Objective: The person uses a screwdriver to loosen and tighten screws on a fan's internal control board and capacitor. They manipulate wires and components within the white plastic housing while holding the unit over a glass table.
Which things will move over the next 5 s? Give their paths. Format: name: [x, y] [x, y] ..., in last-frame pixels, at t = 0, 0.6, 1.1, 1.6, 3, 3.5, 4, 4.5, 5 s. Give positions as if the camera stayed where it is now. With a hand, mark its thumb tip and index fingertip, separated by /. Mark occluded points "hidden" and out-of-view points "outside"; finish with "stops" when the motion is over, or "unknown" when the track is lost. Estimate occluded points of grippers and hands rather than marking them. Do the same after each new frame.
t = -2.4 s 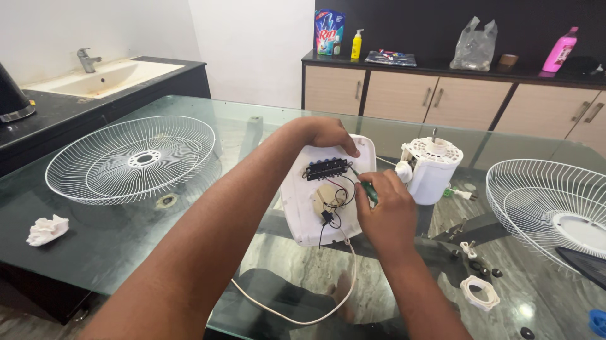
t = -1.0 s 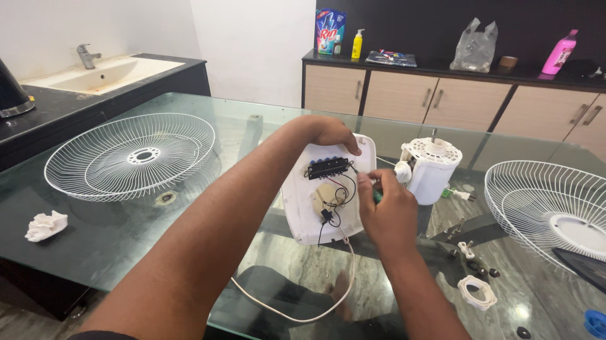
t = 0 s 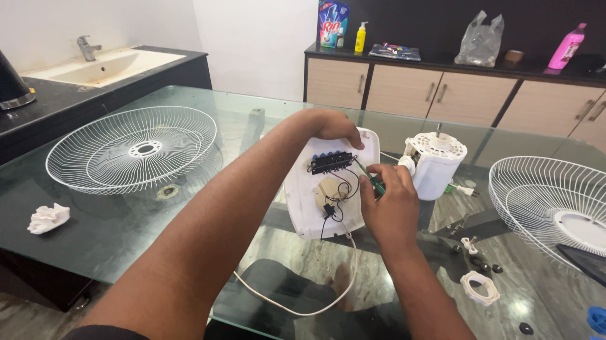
green-handled screwdriver: [373, 181] [372, 181] [367, 181] [371, 179] [338, 223] [387, 210] [374, 215] [364, 212] [368, 215]
black switch control board with wires: [331, 162] [331, 162] [331, 162] [335, 186] [338, 249] [391, 241] [378, 245] [371, 243] [366, 242]
white plastic fan base housing: [331, 186] [332, 187] [334, 186] [337, 183] [342, 183] [338, 174] stops
left hand: [360, 148]/[355, 144] [359, 149]/[348, 143] [360, 152]/[347, 143] [369, 153]/[352, 147] [370, 154]/[356, 148] [363, 197]/[371, 182] [327, 235]/[339, 225] [329, 235]/[337, 226] [329, 232]/[337, 219]
right hand: [363, 180]/[371, 172] [365, 180]/[369, 169] [360, 182]/[364, 165] [361, 175]/[370, 165] [332, 233]/[330, 222] [368, 216]/[380, 217] [357, 219]/[365, 221] [355, 221]/[362, 222] [358, 225]/[360, 227]

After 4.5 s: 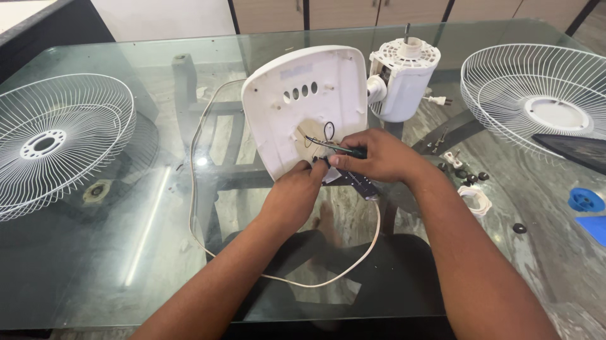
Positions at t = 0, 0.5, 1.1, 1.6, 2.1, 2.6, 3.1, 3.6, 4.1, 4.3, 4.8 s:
green-handled screwdriver: [343, 149] [348, 152] [356, 143] [358, 132] [379, 117] [379, 111] [375, 109] [358, 123] [380, 159] [373, 163] [395, 180]
black switch control board with wires: [360, 183] [354, 183] [337, 173] [333, 164] [326, 139] [327, 131] [333, 133] [331, 155] [324, 142] stops
left hand: [310, 185]/[316, 172] [309, 182]/[314, 165] [300, 184]/[310, 168] [300, 172]/[303, 154] [410, 224]/[418, 215] [414, 202]/[418, 196] [312, 142]/[324, 113] [332, 166]/[325, 143] [321, 149]/[315, 141] stops
right hand: [335, 163]/[342, 161] [339, 166]/[341, 167] [341, 155]/[340, 155] [341, 147]/[342, 143] [354, 127]/[355, 125] [358, 122]/[358, 120] [362, 122]/[362, 123] [349, 135]/[347, 137] [380, 166]/[388, 163] [377, 173]/[384, 167] [377, 155]/[386, 152]

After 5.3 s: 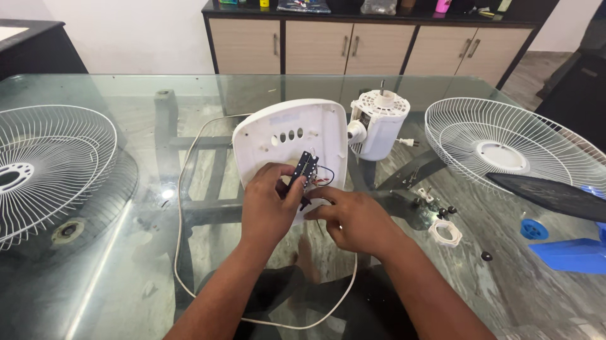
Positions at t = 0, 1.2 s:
black switch control board with wires: [303, 173] [314, 234]
right hand: [331, 223]/[309, 219] [327, 185]/[328, 187]

